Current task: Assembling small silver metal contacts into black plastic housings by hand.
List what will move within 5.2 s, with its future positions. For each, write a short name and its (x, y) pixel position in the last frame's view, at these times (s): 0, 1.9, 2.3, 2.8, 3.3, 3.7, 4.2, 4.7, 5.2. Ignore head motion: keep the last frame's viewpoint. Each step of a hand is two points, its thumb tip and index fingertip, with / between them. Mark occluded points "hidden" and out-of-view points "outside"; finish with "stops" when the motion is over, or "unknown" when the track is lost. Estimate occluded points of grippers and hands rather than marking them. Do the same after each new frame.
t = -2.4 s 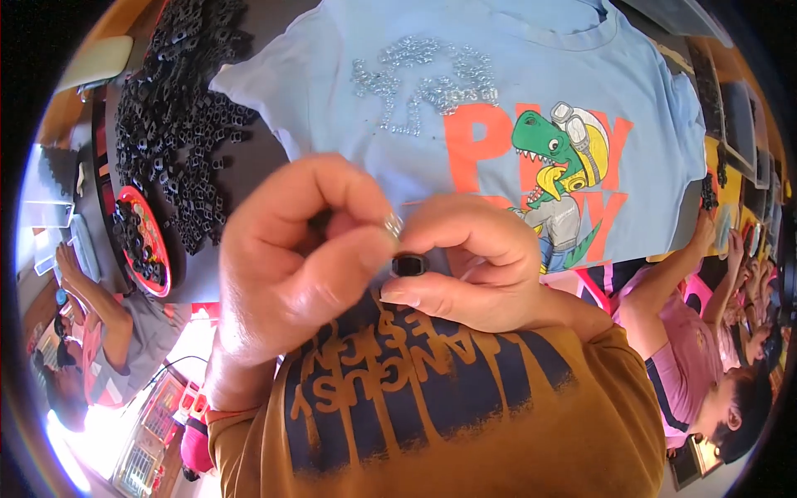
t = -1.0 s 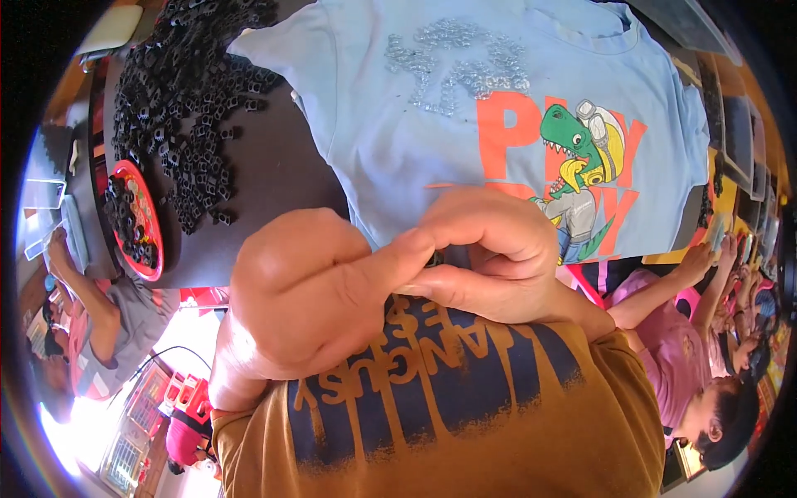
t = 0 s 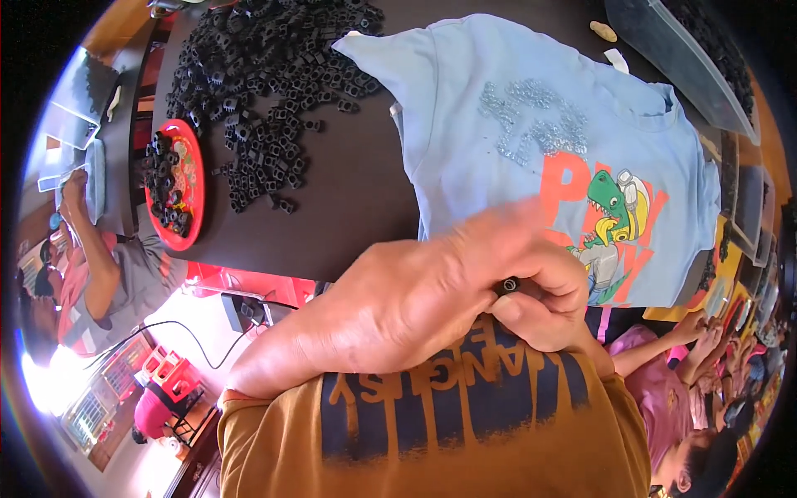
black plastic housing: (507, 286) (475, 275) (487, 271) (485, 271) (511, 184) hidden hidden hidden hidden
left hand: (468, 301)/(520, 209) (441, 275)/(456, 261) (451, 275)/(477, 244) (470, 278)/(492, 249) (502, 200)/(527, 140) outside (287, 205)/(280, 184) (240, 142)/(239, 127) (237, 130)/(235, 116)
right hand: (486, 305)/(478, 275) (467, 289)/(474, 273) (483, 285)/(483, 272) (483, 289)/(482, 272) (505, 282)/(491, 261) (510, 275)/(485, 262) (503, 275)/(487, 257) (501, 268)/(489, 248) (507, 268)/(494, 248)

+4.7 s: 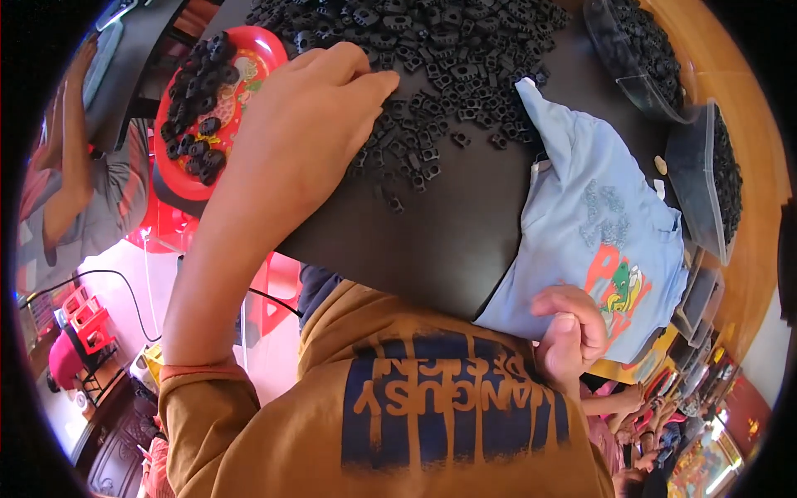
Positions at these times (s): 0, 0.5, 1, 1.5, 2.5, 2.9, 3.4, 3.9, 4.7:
black plastic housing: hidden hidden (546, 298) (578, 332) (604, 310) (594, 306) (583, 307) (575, 309) hidden
small silver spring: hidden hidden hidden hidden (594, 272) (596, 301) (587, 308) (578, 301) hidden
left hand: (368, 105)/(378, 88) (376, 89)/(383, 73) (521, 301)/(552, 280) (565, 288)/(595, 280) (584, 278)/(592, 266) (575, 299)/(591, 296) (563, 296)/(591, 295) (550, 295)/(583, 294) (538, 314)/(550, 306)
right hand: (560, 318)/(554, 300) (564, 318)/(557, 301) (546, 323)/(562, 284) (572, 347)/(581, 326) (606, 326)/(601, 301) (585, 325)/(596, 298) (573, 325)/(584, 296) (569, 326)/(575, 299) (537, 319)/(550, 298)

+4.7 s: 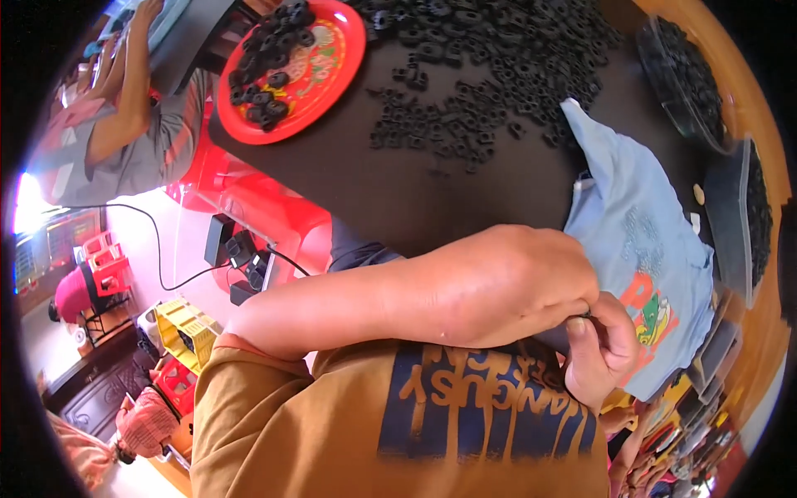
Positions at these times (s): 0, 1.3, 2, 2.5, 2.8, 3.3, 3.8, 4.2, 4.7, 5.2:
black plastic housing: hidden (597, 281) (589, 283) (589, 318) (591, 315) (578, 320) (580, 322) (583, 321) (579, 321) (589, 316)
small silver spring: hidden (600, 278) (589, 280) (589, 301) (589, 313) (575, 318) (577, 320) (580, 319) hidden hidden
black plastic housing: hidden (285, 105) (395, 128) (585, 302) (553, 253) (544, 241) stops
left hand: (572, 312)/(585, 303) (281, 113)/(277, 98) (385, 134)/(396, 102) (564, 296)/(595, 287) (540, 257)/(560, 240) (510, 197)/(522, 184) (500, 165)/(506, 152) (568, 300)/(585, 293) (568, 312)/(579, 304) (564, 329)/(588, 328)
right hand: (567, 326)/(583, 305) (596, 294)/(598, 271) (583, 302)/(590, 270) (581, 334)/(592, 302) (581, 335)/(592, 308) (565, 335)/(578, 307) (565, 338)/(579, 311) (575, 335)/(584, 311) (573, 333)/(580, 315) (559, 332)/(568, 318)

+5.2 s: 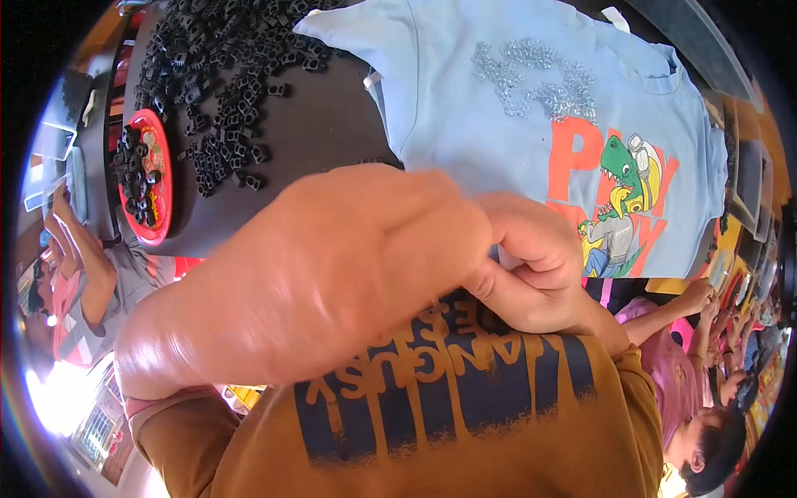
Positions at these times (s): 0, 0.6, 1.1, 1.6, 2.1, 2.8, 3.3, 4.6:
black plastic housing: (465, 230) (475, 213) (469, 223) hidden hidden hidden hidden hidden
black plastic housing: (369, 170) (369, 170) (369, 170) (369, 170) (369, 170) (369, 170) (384, 170) (481, 238)
left hand: (420, 269)/(460, 251) (427, 220)/(460, 176) (447, 234)/(462, 180) unknown
right hand: (448, 265)/(443, 244) (479, 238)/(462, 209) (472, 246)/(448, 218) (488, 234)/(463, 187) (475, 245)/(453, 210) (477, 237)/(458, 203) (459, 240)/(445, 185) (461, 273)/(464, 217)

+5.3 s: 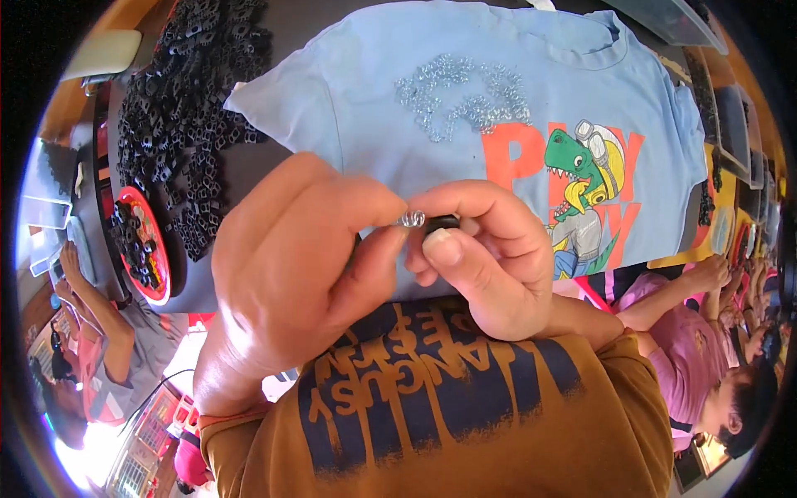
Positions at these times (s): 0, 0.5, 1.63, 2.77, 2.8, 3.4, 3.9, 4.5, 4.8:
black plastic housing: (441, 225) (461, 235) (457, 245) (462, 265) (462, 266) (469, 259) (425, 261) (440, 247) (440, 277)
small silver spring: (412, 219) (411, 235) hidden hidden hidden hidden hidden hidden hidden
small silver spring: hidden hidden hidden outside outside hidden hidden (399, 246) (407, 281)
left hand: (368, 224)/(379, 210) (373, 258)/(375, 232) (64, 191)/(64, 184) outside outside (215, 82)/(231, 85) (406, 271)/(402, 260) (364, 259)/(383, 250) (366, 285)/(379, 280)
right hand: (441, 252)/(418, 207) (437, 262)/(425, 233) (430, 264)/(421, 234) (433, 286)/(425, 257) (433, 287)/(425, 258) (438, 287)/(430, 249) (424, 282)/(408, 232) (406, 273)/(420, 219) (412, 292)/(418, 256)

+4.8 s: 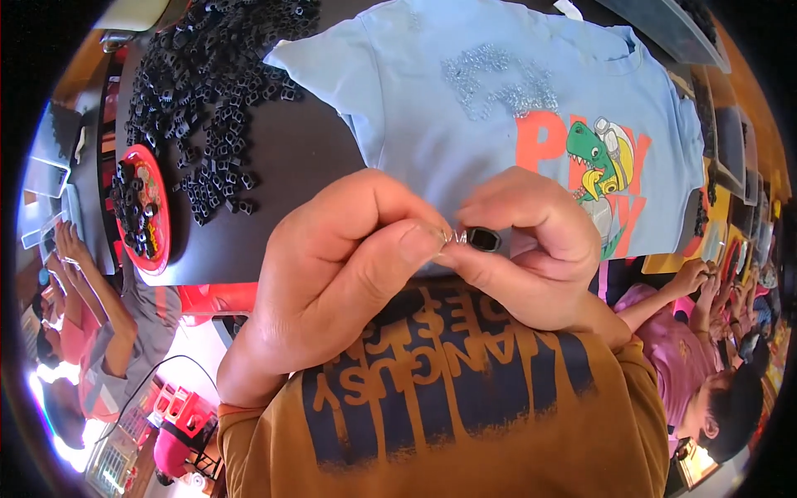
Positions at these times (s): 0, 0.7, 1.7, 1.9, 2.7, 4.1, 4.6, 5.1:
black plastic housing: (483, 239) (461, 243) (424, 197) (425, 195) (440, 172) (435, 199) (431, 211) (443, 184)
small silver spring: (456, 237) (443, 241) (430, 203) (427, 195) (436, 171) hidden hidden hidden
small black plastic insert: hidden hidden hidden (380, 212) (382, 175) (411, 188) (413, 209) hidden
left hand: (423, 231)/(427, 235) (426, 253)/(407, 243) (389, 222)/(401, 149) (382, 217)/(368, 166) (354, 187)/(383, 145) (390, 208)/(399, 168) (369, 214)/(396, 189) (404, 225)/(427, 150)
right hand: (448, 258)/(466, 214) (432, 268)/(439, 237) (412, 231)/(392, 197) (404, 230)/(384, 197) (436, 204)/(408, 150) (429, 221)/(428, 192) (427, 234)/(425, 205) (451, 207)/(445, 186)

